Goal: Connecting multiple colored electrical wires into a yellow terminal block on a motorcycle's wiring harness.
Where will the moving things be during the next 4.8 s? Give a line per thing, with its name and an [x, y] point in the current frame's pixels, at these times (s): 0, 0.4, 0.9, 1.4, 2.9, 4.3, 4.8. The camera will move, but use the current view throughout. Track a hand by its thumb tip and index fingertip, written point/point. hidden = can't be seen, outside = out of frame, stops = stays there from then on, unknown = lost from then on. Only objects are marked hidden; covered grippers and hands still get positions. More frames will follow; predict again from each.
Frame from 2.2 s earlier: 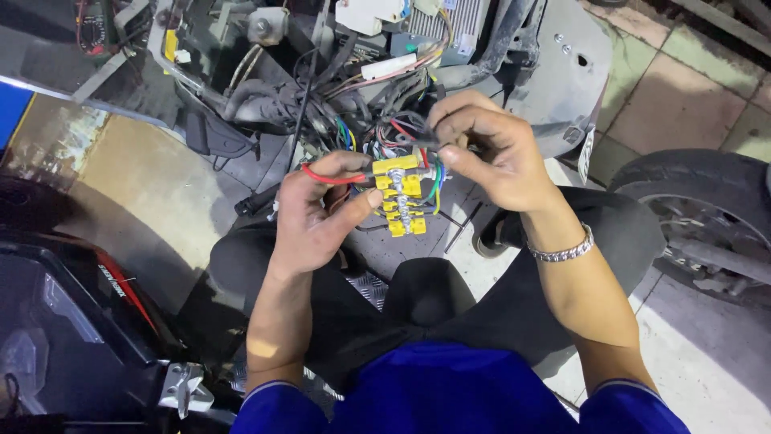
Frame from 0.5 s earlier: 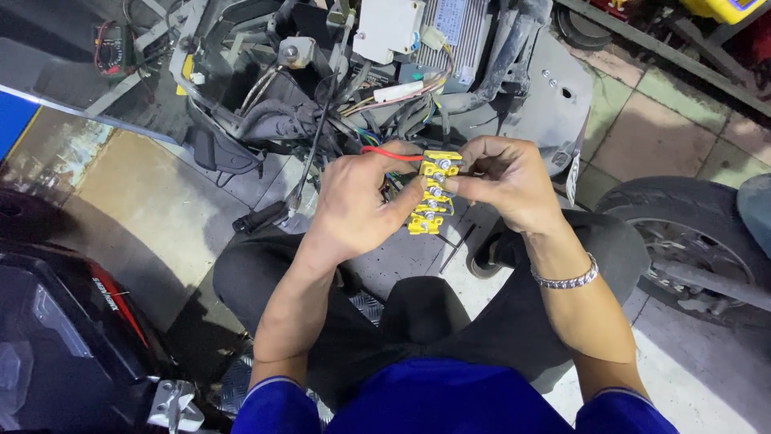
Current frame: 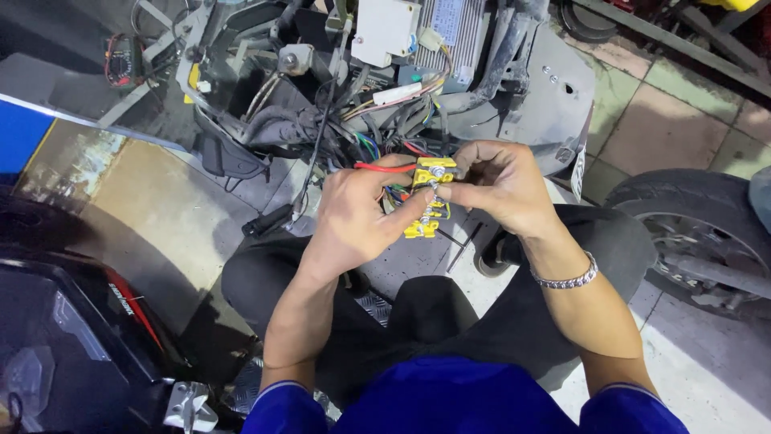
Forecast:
yellow terminal block: [430, 198] [432, 200] [436, 196] [443, 190] [480, 182] [485, 187] [478, 188]
small silver nut: hidden hidden [572, 85] [574, 81] [487, 172] hidden hidden
left hand: [429, 187]/[416, 190] [428, 186]/[413, 195] [428, 195]/[416, 177] [434, 187]/[423, 166] [475, 176]/[469, 159] [475, 184]/[472, 164] [462, 196]/[462, 159]
right hand: [440, 192]/[458, 179] [440, 194]/[458, 184] [574, 95]/[581, 74] [574, 87]/[580, 77] [491, 170]/[494, 174] [493, 220]/[496, 199] [579, 77]/[587, 78]

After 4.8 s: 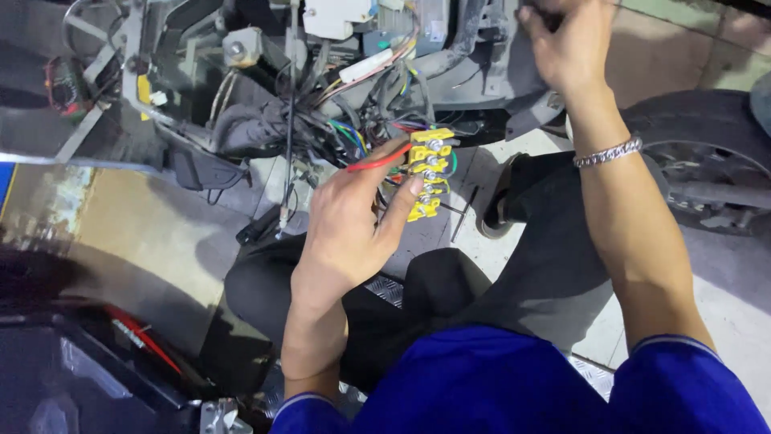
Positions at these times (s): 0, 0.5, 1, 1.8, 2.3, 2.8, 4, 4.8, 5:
yellow terminal block: [428, 175] [400, 174] [409, 162] [402, 168] [391, 172] [372, 197] [380, 145] [398, 111] [398, 117]
black wire with ring terminal: hidden hidden hidden [347, 223] [329, 226] [301, 242] [328, 199] [346, 165] [350, 168]
left hand: [412, 187]/[405, 146] [349, 256]/[349, 239] [370, 236]/[375, 216] [379, 217]/[366, 208] [369, 243]/[330, 241] [359, 241]/[349, 229] [363, 201]/[361, 180] [388, 167]/[385, 145] [392, 172]/[386, 150]
right hand: [531, 15]/[539, 14] [493, 123]/[499, 117] [420, 212]/[429, 207] [405, 218]/[404, 206] [394, 216]/[393, 207] [413, 205]/[406, 207] [426, 175]/[424, 163] [425, 151]/[428, 162] [424, 157]/[436, 170]

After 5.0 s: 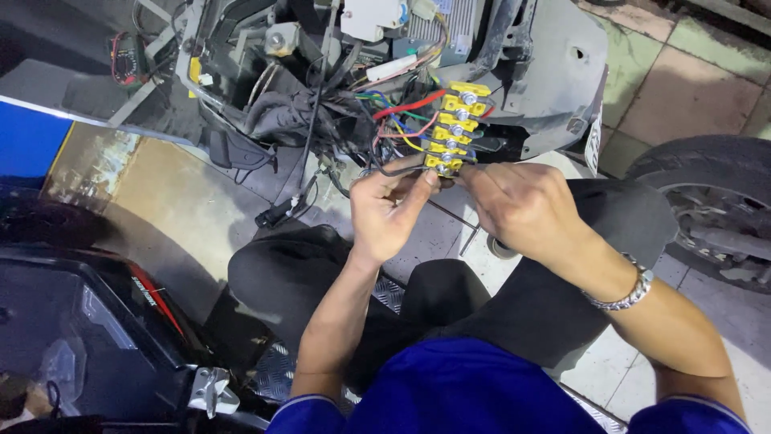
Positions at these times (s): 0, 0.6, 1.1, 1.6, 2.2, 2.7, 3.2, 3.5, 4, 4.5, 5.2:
yellow terminal block: [455, 130] [463, 131] [457, 133] [455, 137] [458, 141] [470, 145] [476, 145] [478, 145] stops
black wire with ring terminal: [392, 172] [408, 178] [397, 182] [398, 189] [397, 193] [405, 196] [411, 199] [414, 199] [419, 196] [427, 189] [431, 190]
small silver nut: hidden hidden hidden hidden hidden hidden [480, 192] [467, 188] stops
left hand: [432, 181]/[429, 159] [440, 179]/[434, 158] [441, 183]/[437, 161] [443, 189]/[437, 169] [442, 189]/[439, 177] [450, 192]/[446, 179] [454, 196]/[451, 180] [459, 198]/[454, 184] [466, 199]/[458, 184] [459, 197]/[458, 179] [458, 197]/[458, 180]
right hand: [468, 171]/[477, 185] [461, 181]/[462, 183] [479, 162]/[472, 181] [450, 181]/[456, 173] [500, 192]/[501, 175] [499, 202]/[492, 191] [475, 198]/[484, 193] [469, 191]/[475, 196] [470, 188]/[471, 196] [472, 186]/[477, 187] [466, 185]/[480, 184]

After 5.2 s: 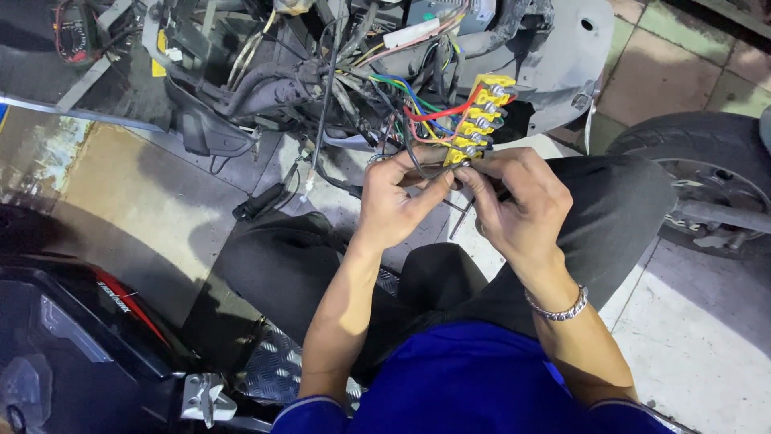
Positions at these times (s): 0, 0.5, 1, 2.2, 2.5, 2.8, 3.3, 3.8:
yellow terminal block: [478, 122] [478, 118] [479, 117] [483, 115] [484, 112] [485, 111] [487, 113] [392, 85]
left hand: [449, 179]/[449, 161] [452, 181]/[447, 159] [454, 181]/[447, 157] [458, 175]/[451, 153] [458, 175]/[451, 154] [459, 174]/[454, 152] [465, 175]/[454, 152] [458, 169]/[450, 158]
right hand: [460, 166]/[474, 166] [464, 168]/[476, 166] [463, 186]/[473, 169] [466, 158]/[475, 171] [467, 159]/[476, 166] [469, 158]/[477, 160] [472, 154]/[476, 162] [463, 196]/[470, 211]

